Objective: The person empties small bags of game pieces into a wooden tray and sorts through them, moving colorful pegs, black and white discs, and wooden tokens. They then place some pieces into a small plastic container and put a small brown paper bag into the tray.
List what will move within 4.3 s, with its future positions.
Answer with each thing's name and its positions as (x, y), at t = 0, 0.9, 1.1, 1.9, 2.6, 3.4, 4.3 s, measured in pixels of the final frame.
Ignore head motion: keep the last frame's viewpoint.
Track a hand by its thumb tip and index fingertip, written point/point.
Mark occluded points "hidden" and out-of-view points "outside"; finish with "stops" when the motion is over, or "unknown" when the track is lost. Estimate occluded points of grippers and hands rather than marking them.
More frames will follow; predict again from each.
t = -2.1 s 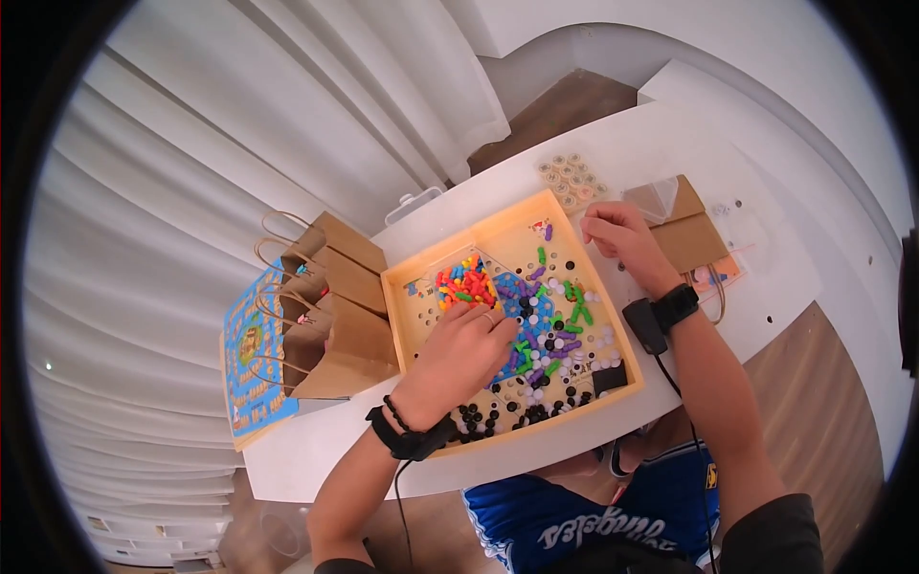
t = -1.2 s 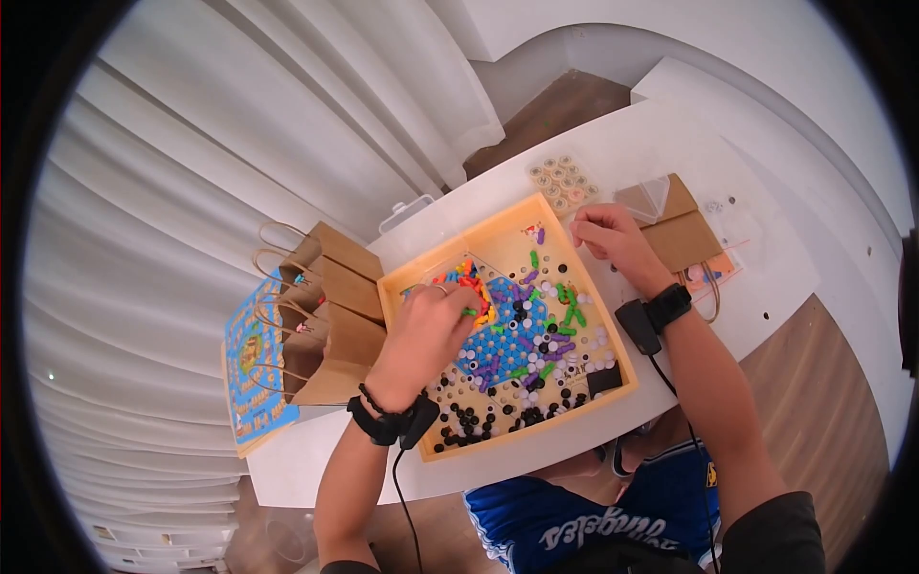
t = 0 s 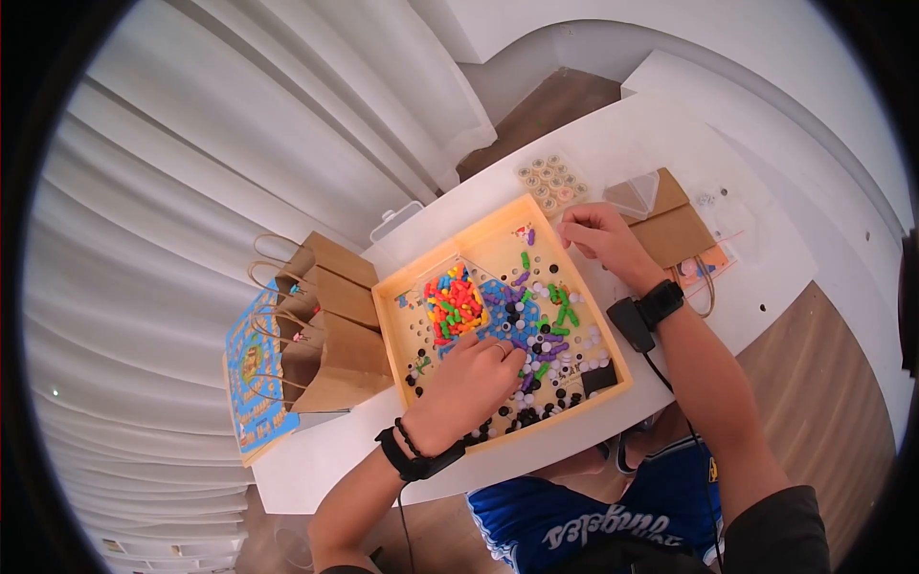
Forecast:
green peg: (514, 372) (473, 319) hidden hidden hidden hidden hidden
left hand: (513, 380)/(513, 368) (469, 324)/(469, 311) (504, 314)/(503, 302) (535, 314)/(537, 302) (547, 336)/(548, 322) (529, 330)/(530, 320) (419, 324)/(420, 319)

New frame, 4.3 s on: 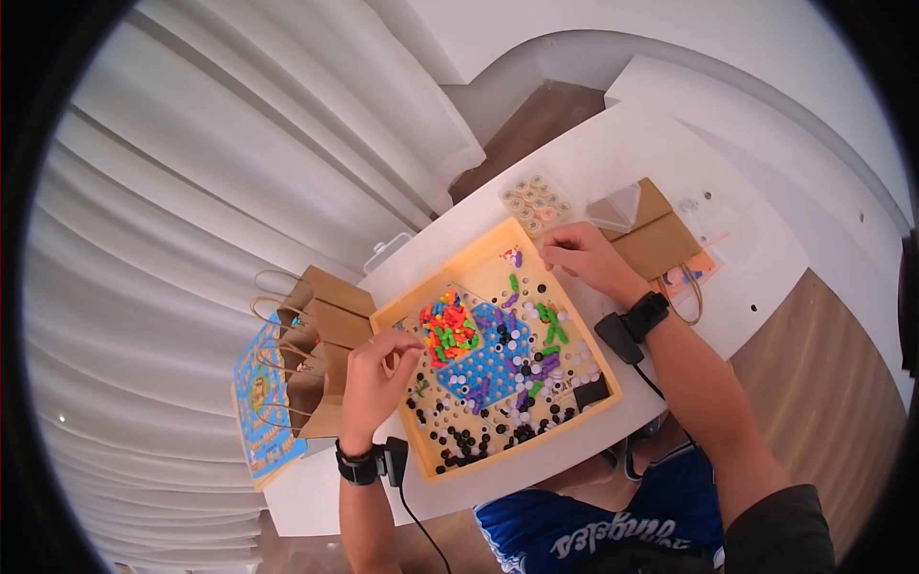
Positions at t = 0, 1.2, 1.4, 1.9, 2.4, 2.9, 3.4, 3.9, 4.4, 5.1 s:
green peg: (514, 283) (514, 283) (514, 283) (514, 283) (529, 323) (540, 349) hidden hidden hidden hidden
green peg: (550, 334) (535, 327) (522, 330) hidden hidden hidden hidden hidden hidden hidden
green peg: (543, 313) (537, 322) (525, 326) hidden hidden hidden hidden hidden hidden hidden
left hand: (413, 351)/(415, 346) (413, 385)/(417, 387) stops
right hand: (543, 253)/(551, 268) (544, 329)/(535, 320) (525, 333)/(514, 322) (492, 273)/(482, 271) (521, 333)/(514, 324) (533, 358)/(526, 350) (486, 330)/(474, 321) (557, 355)/(545, 351) (483, 355)/(476, 350) (525, 403)/(512, 398)

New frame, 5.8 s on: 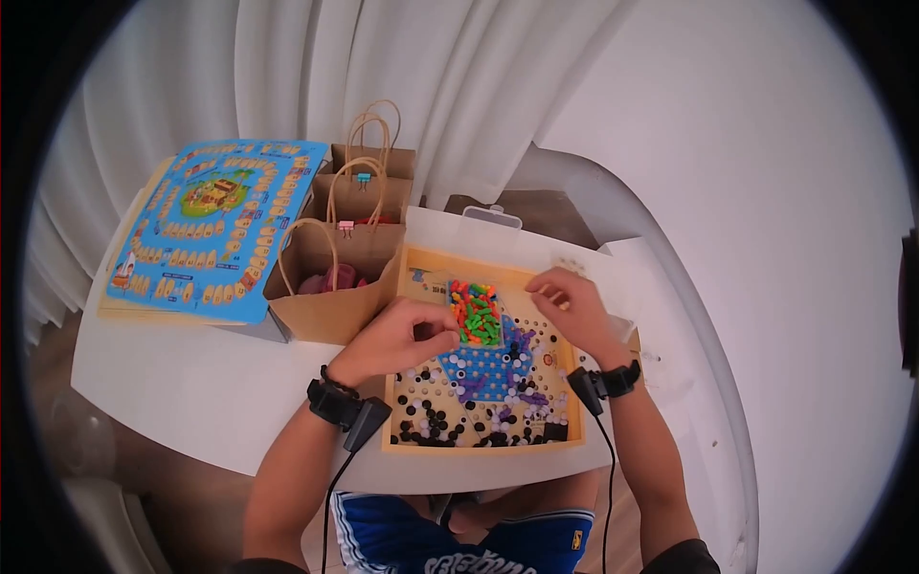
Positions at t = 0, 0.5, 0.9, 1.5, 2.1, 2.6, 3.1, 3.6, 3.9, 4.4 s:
purple peg: (467, 393) (467, 393) (467, 393) (470, 384) (473, 336) hidden hidden hidden hidden hidden
purple peg: (480, 385) (480, 385) (480, 385) (480, 385) (480, 385) (480, 385) (485, 381) (489, 378) (490, 326) hidden
left hand: (456, 338)/(449, 343) (454, 342)/(454, 345) (454, 343)/(454, 346) (482, 392)/(489, 374) (488, 347)/(491, 339) (490, 352)/(490, 343) (513, 380)/(515, 372) (511, 382)/(519, 373) (502, 333)/(508, 322) (522, 394)/(529, 382)
right hand: (535, 297)/(534, 291) (604, 305)/(599, 316) (594, 306)/(591, 320) (591, 310)/(588, 323) stops

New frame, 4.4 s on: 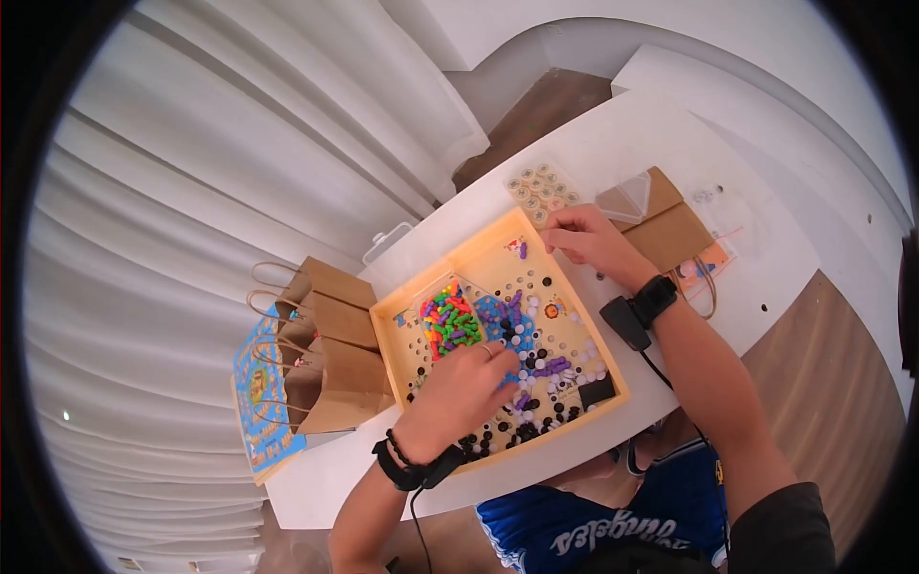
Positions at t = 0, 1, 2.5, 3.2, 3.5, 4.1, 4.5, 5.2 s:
purple peg: (521, 400) (493, 303) hidden hidden hidden hidden hidden hidden
purple peg: (514, 313) (514, 313) (512, 308) (454, 306) hidden hidden hidden hidden
left hand: (511, 384)/(509, 370) (485, 314)/(489, 309) (515, 314)/(508, 303) (462, 313)/(461, 299) (442, 313)/(441, 302) (523, 311)/(532, 295) (521, 269)/(513, 265) (516, 255)/(512, 253)

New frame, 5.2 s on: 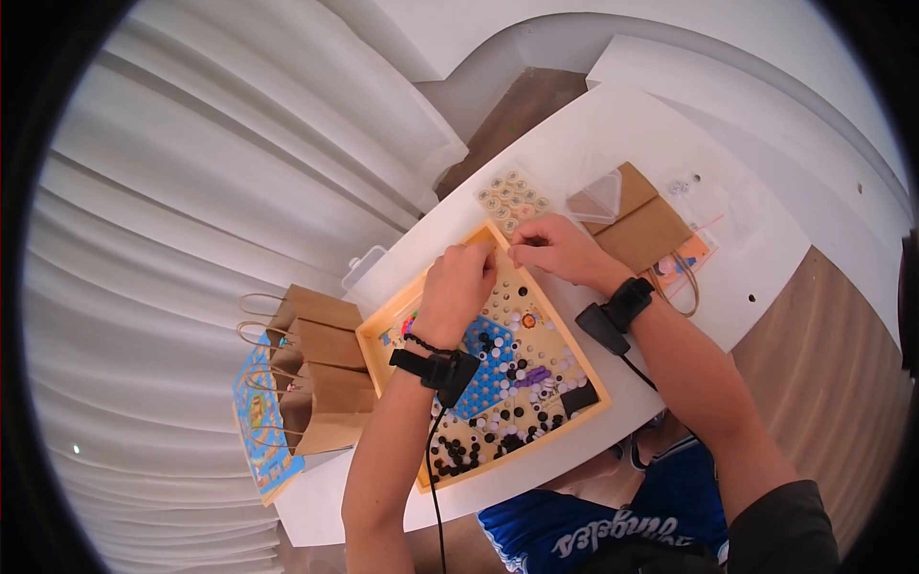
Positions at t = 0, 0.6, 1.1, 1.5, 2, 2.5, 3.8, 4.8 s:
purple peg: (524, 382) (524, 382) (524, 382) (524, 382) (524, 382) (524, 382) (498, 394) hidden
left hand: (489, 267)/(485, 265) (454, 295)/(455, 290) (410, 342)/(407, 336) (382, 371)/(386, 375) (386, 393)/(392, 399) stops
right hand: (514, 255)/(521, 262) (516, 254)/(523, 263) (514, 253)/(526, 266) (514, 252)/(523, 265) (509, 353)/(502, 345) (526, 396)/(519, 381) (484, 394)/(477, 387) (430, 342)/(424, 332)

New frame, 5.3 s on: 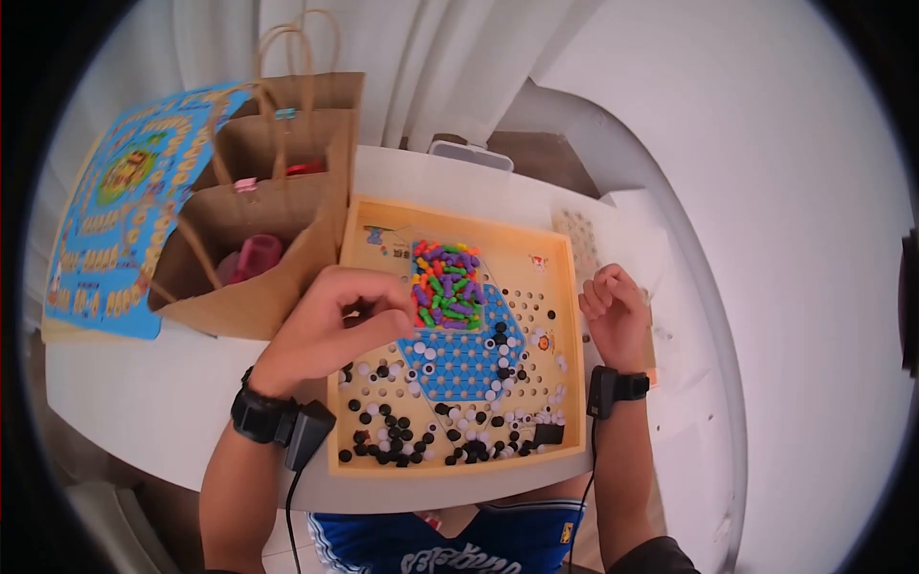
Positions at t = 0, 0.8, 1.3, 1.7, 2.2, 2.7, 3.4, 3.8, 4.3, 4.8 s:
clear plastic box with hinged lid: (448, 286) (448, 286) (448, 286) (441, 284) (426, 281) (424, 280) stops
left hand: (411, 323)/(405, 329) (409, 323)/(396, 329) (483, 220)/(474, 204) (495, 190)/(497, 165) (461, 339)/(477, 318) (454, 339)/(462, 320) (449, 341)/(469, 300) (449, 339)/(465, 305) (453, 347)/(458, 324) (447, 339)/(454, 320)
right hand: (612, 276)/(607, 284) (601, 284)/(593, 291) (598, 288)/(594, 292) stops

